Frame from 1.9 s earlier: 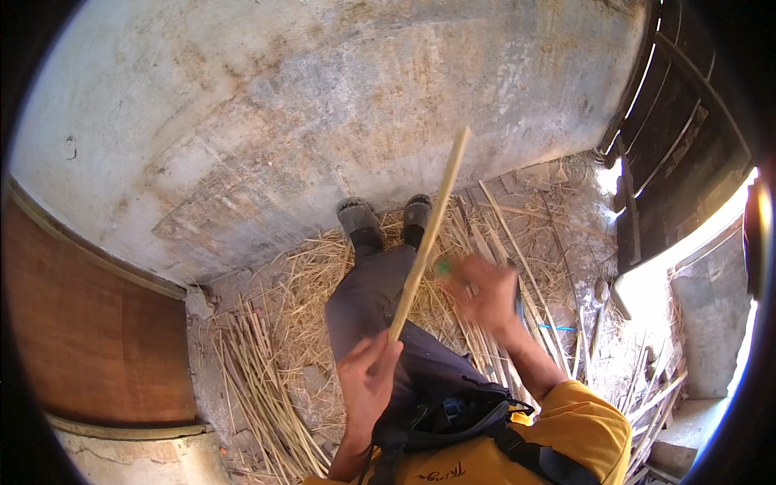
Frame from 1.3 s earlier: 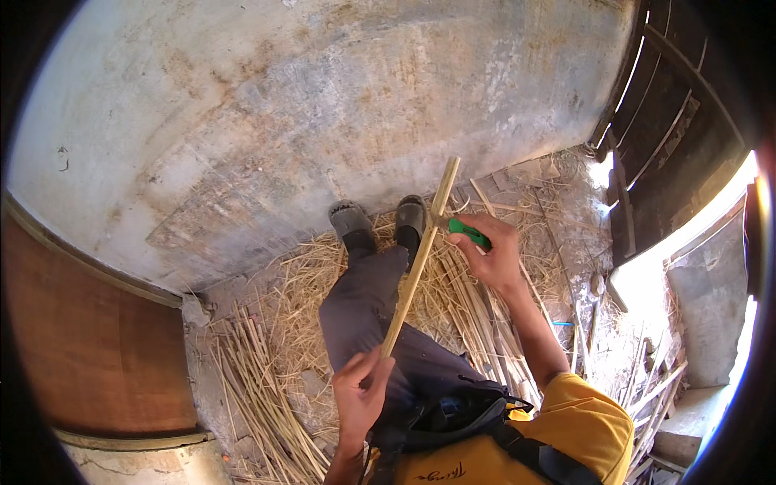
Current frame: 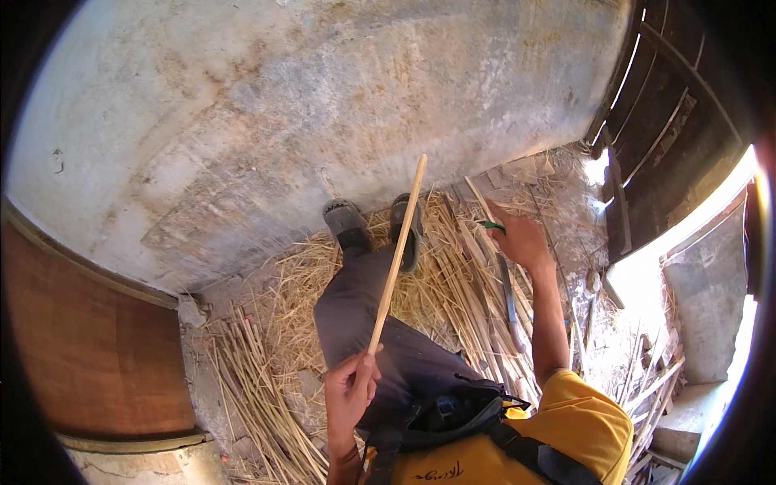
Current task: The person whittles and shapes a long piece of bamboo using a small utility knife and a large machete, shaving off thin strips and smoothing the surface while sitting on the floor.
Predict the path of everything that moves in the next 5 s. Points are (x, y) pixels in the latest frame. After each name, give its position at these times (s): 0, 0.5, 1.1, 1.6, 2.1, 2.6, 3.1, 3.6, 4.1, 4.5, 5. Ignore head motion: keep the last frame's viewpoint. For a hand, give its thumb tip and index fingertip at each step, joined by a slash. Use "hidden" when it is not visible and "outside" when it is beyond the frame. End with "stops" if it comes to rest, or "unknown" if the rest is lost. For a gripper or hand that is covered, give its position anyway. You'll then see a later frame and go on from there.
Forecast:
long flat bamboo strip: (395, 267) (397, 265) (411, 243) (413, 235) (411, 236) (416, 253) (402, 258) (406, 267) (395, 282) (410, 279) (414, 282)
green utility knife: (491, 226) (493, 231) (428, 294) (409, 318) (419, 305) (445, 262) (433, 256) (455, 217) (474, 208) (467, 217) (476, 219)
left hand: (369, 357)/(380, 347) (371, 356)/(381, 346) (376, 348)/(391, 345) (381, 348)/(392, 334) (382, 351)/(391, 338) (384, 355)/(396, 355) (376, 358)/(389, 359) (376, 366)/(386, 366) (363, 364)/(382, 363) (371, 362)/(389, 357) (383, 356)/(386, 368)
right hand: (491, 231)/(490, 200) (495, 238)/(492, 209) (423, 306)/(432, 283) (409, 330)/(413, 309) (415, 319)/(420, 297) (422, 289)/(428, 271) (423, 266)/(432, 248) (443, 219)/(450, 208) (454, 205)/(443, 198) (442, 221)/(437, 213) (444, 225)/(438, 218)

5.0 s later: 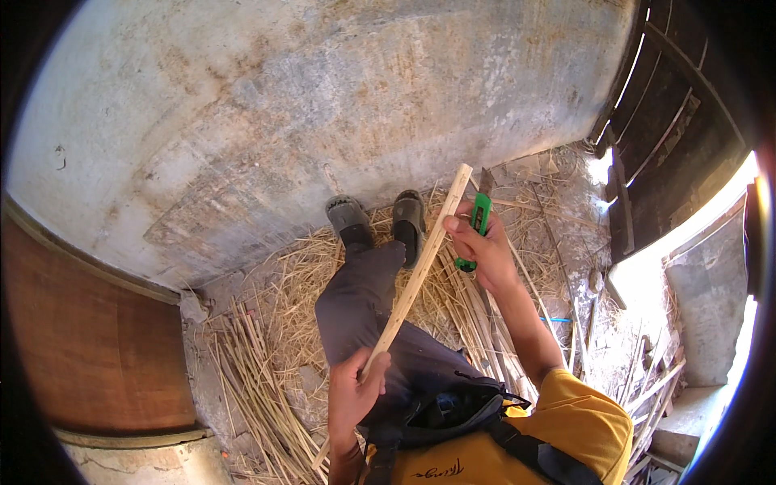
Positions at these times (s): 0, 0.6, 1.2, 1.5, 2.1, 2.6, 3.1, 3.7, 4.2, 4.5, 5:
long flat bamboo strip: (416, 279) (404, 252) (408, 246) (407, 245) (400, 246) (412, 267) (400, 269) (406, 271) (398, 272) (383, 298) (385, 286)
green utility knife: (479, 216) (436, 292) (414, 312) (413, 311) (410, 303) (467, 238) (452, 229) (449, 224) (441, 216) (522, 157) (452, 214)
left hand: (384, 353)/(387, 365) (383, 340)/(389, 353) (384, 339)/(390, 354) (383, 339)/(391, 358) (381, 338)/(387, 356) (385, 349)/(388, 368) (381, 356)/(389, 366) (386, 362)/(390, 375) (380, 357)/(383, 375) (361, 382)/(364, 400) (360, 371)/(362, 394)
right hand: (448, 221)/(441, 215) (430, 299)/(429, 277) (411, 324)/(414, 301) (411, 322)/(411, 299) (408, 315)/(408, 292) (452, 237)/(459, 222) (441, 238)/(446, 218) (438, 235)/(441, 215) (434, 221)/(437, 203) (511, 144)/(505, 149) (427, 216)/(413, 197)

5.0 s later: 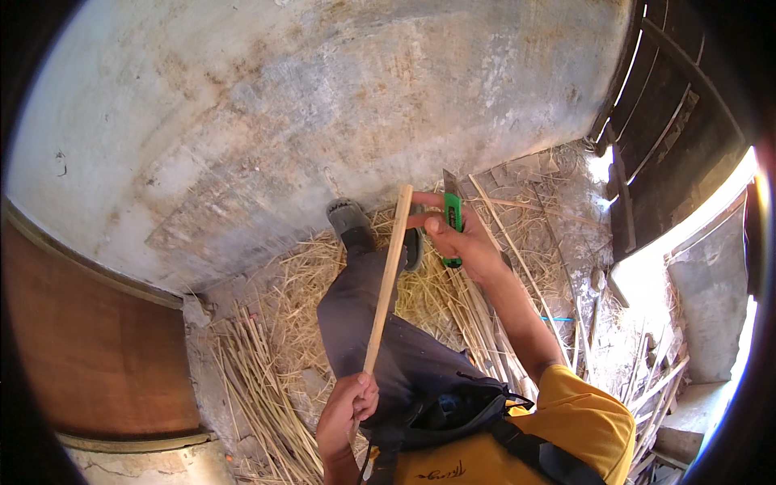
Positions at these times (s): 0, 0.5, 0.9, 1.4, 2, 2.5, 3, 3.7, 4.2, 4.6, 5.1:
long flat bamboo strip: (387, 289) (398, 293) (399, 299) (398, 295) (385, 248) (390, 240) (387, 241) (388, 246) (402, 271) (366, 252) (400, 256)
green utility knife: (452, 216) (455, 213) (460, 215) (462, 215) (414, 297) (405, 318) (402, 316) (404, 308) (475, 201) (440, 256) (430, 250)
left hand: (362, 373)/(365, 396) (369, 371)/(372, 401) (366, 366)/(390, 392) (367, 366)/(382, 396) (373, 342)/(393, 354) (382, 339)/(394, 337) (381, 337)/(392, 342) (378, 338)/(388, 349) (389, 356)/(391, 363) (359, 346)/(377, 355) (383, 354)/(389, 363)
right hand: (428, 218)/(413, 199) (418, 224)/(413, 212) (422, 227)/(427, 214) (425, 227)/(423, 197) (409, 311)/(411, 288) (404, 332)/(403, 307) (404, 328)/(400, 303) (405, 319)/(402, 294) (466, 207)/(472, 191) (433, 263)/(436, 245) (417, 265)/(425, 240)

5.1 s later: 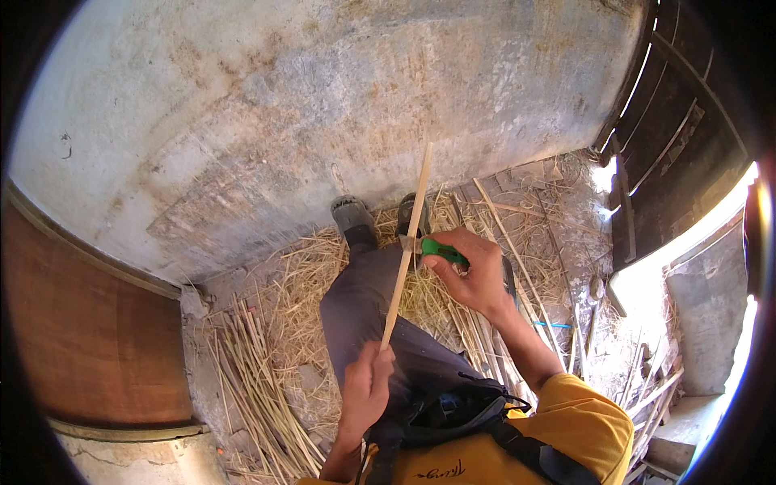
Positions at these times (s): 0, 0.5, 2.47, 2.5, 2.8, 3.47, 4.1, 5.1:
long flat bamboo strip: (406, 255) (409, 255) (410, 251) (408, 250) (404, 246) (403, 250) (401, 250) (364, 284)
green utility knife: (436, 249) (440, 238) (444, 252) (441, 259) (413, 316) (425, 301) (419, 300) (496, 161)
left hand: (386, 351)/(391, 360) (388, 354)/(392, 362) (388, 345)/(405, 347) (388, 344)/(405, 346) (389, 343)/(402, 344) (389, 350)/(400, 356) (391, 347)/(399, 355) (352, 366)/(370, 378)
right hand: (424, 264)/(432, 239) (429, 250)/(438, 229) (432, 267)/(427, 244) (433, 273)/(428, 249) (411, 328)/(412, 306) (422, 315)/(421, 290) (416, 312)/(415, 289) (489, 160)/(493, 163)

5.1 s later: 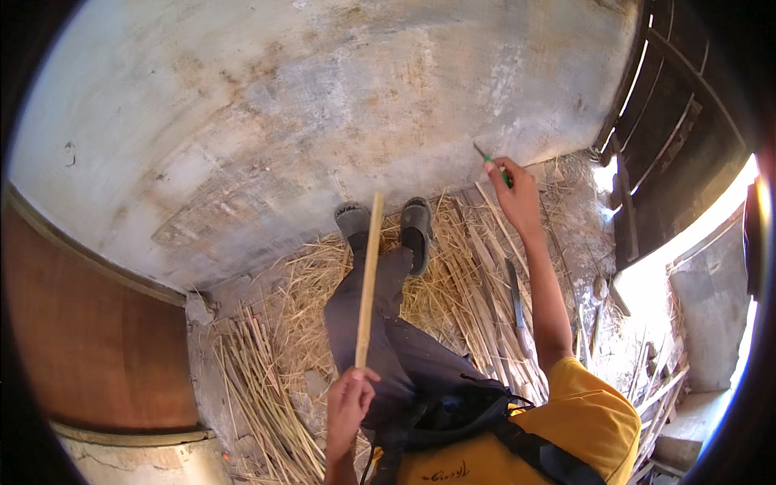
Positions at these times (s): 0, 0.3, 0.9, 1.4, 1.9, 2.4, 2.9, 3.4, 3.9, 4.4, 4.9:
long flat bamboo strip: (367, 289) (393, 288) (423, 286) (427, 284) (353, 317) (400, 318) (420, 305) (422, 268) (417, 263) (424, 274) (409, 264)
green utility knife: (495, 165) (468, 225) (473, 239) (478, 242) (522, 240) (519, 246) (518, 236) (434, 311) (424, 312) (464, 247) (438, 294)
left hand: (357, 370)/(375, 381) (365, 358)/(389, 372) (396, 359)/(379, 326) (396, 347)/(392, 322) (335, 339)/(341, 317) (386, 337)/(385, 312) (400, 348)/(394, 327) (399, 338)/(390, 317) (402, 336)/(391, 316) (403, 343)/(394, 327) (393, 345)/(384, 329)
right hand: (488, 164)/(492, 166) (452, 223)/(439, 219) (446, 247)/(435, 238) (453, 252)/(438, 241) (509, 232)/(494, 213) (501, 230)/(495, 238) (509, 226)/(496, 225) (428, 326)/(429, 303) (422, 326)/(422, 301) (458, 262)/(462, 246) (430, 307)/(434, 288)

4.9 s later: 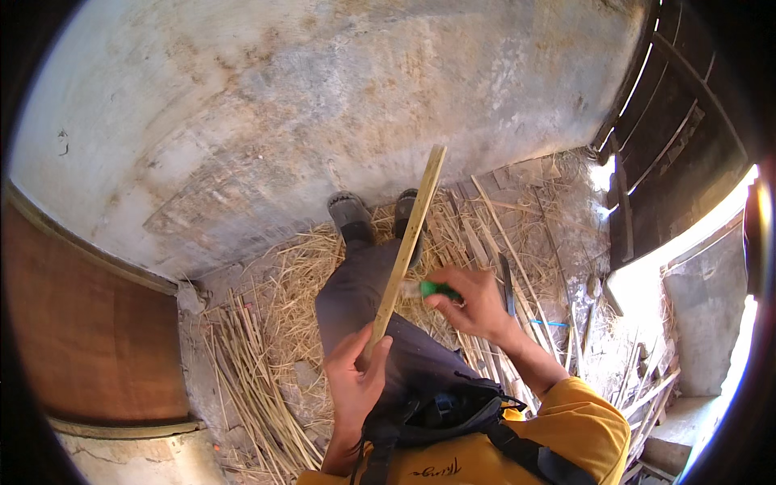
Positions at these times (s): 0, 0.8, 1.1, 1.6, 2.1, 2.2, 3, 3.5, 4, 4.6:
long flat bamboo strip: (404, 257) (404, 255) (402, 257) (416, 292) (413, 279) (417, 281) (424, 275) (399, 259) (401, 255) (401, 264)
green utility knife: (433, 289) (412, 304) (413, 295) (484, 189) (484, 213) (479, 222) (480, 220) (419, 307) (407, 319) (421, 305)
left hand: (386, 339)/(376, 322) (388, 333)/(380, 316) (385, 334)/(378, 321) (392, 365)/(383, 352) (381, 357)/(399, 353) (383, 356)/(404, 358) (396, 358)/(405, 351) (389, 340)/(390, 329) stops
right hand: (425, 301)/(429, 282) (410, 317)/(415, 296) (414, 304)/(419, 285) (472, 190)/(477, 185) (469, 207)/(457, 204) (456, 219)/(445, 209) (453, 224)/(447, 203) (414, 321)/(419, 298) (407, 332)/(408, 308) (418, 318)/(420, 295)

